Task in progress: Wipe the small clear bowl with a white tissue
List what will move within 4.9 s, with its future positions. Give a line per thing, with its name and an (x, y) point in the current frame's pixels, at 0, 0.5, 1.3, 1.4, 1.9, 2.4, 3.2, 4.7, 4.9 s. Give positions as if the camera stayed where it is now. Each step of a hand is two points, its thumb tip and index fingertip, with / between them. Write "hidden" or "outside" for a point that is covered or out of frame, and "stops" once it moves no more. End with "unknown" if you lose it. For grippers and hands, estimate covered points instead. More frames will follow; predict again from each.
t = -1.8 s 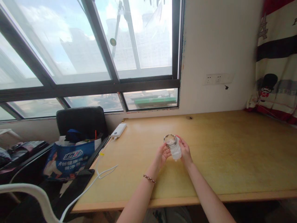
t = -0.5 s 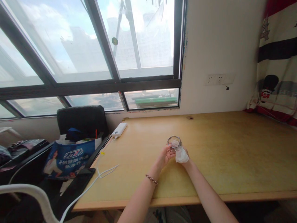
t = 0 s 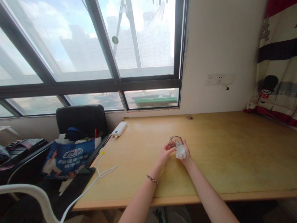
small clear glass bowl: (176, 142) (174, 141) (169, 141) (169, 141) (170, 141) (172, 141) (199, 125) (202, 126) (202, 126)
white tissue: (181, 152) (178, 153) (173, 157) (173, 157) (174, 157) (174, 159) (199, 135) (179, 146) (179, 148)
left hand: (176, 148)/(176, 143) (175, 148)/(174, 142) (167, 144)/(168, 144) (168, 144)/(169, 144) (168, 144)/(169, 143) (167, 143)/(170, 143) (174, 146)/(170, 141) (175, 146)/(176, 146) (177, 149)/(177, 148)
right hand: (184, 139)/(175, 141) (181, 140)/(175, 145) (171, 148)/(170, 145) (171, 148)/(170, 144) (172, 148)/(170, 145) (171, 151)/(171, 147) (197, 129)/(199, 129) (185, 139)/(181, 136) (184, 139)/(180, 134)

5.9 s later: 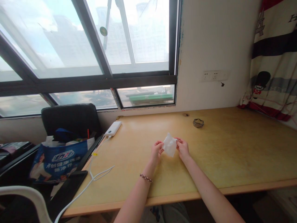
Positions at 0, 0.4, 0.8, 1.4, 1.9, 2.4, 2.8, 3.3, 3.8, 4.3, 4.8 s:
left hand: (164, 144)/(162, 144) (160, 144)/(160, 145) (161, 140)/(164, 143) (160, 140)/(162, 139) (165, 144)/(168, 144) (166, 143)/(167, 144) (165, 144)/(166, 146) (169, 148)/(169, 145) (164, 143)/(164, 142) (162, 142)/(164, 141) (161, 144)/(163, 145)

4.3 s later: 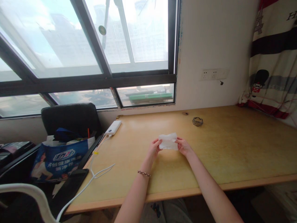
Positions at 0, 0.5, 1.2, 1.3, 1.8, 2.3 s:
left hand: (162, 140)/(163, 139) (161, 142)/(163, 143) (166, 144)/(165, 138) (166, 143)/(164, 137) (169, 145)/(168, 137) (170, 148)/(172, 145)
right hand: (175, 141)/(174, 139) (179, 138)/(177, 138) (178, 138)/(180, 135) (179, 137)/(181, 135) (176, 139)/(176, 136) (178, 135)/(178, 133)

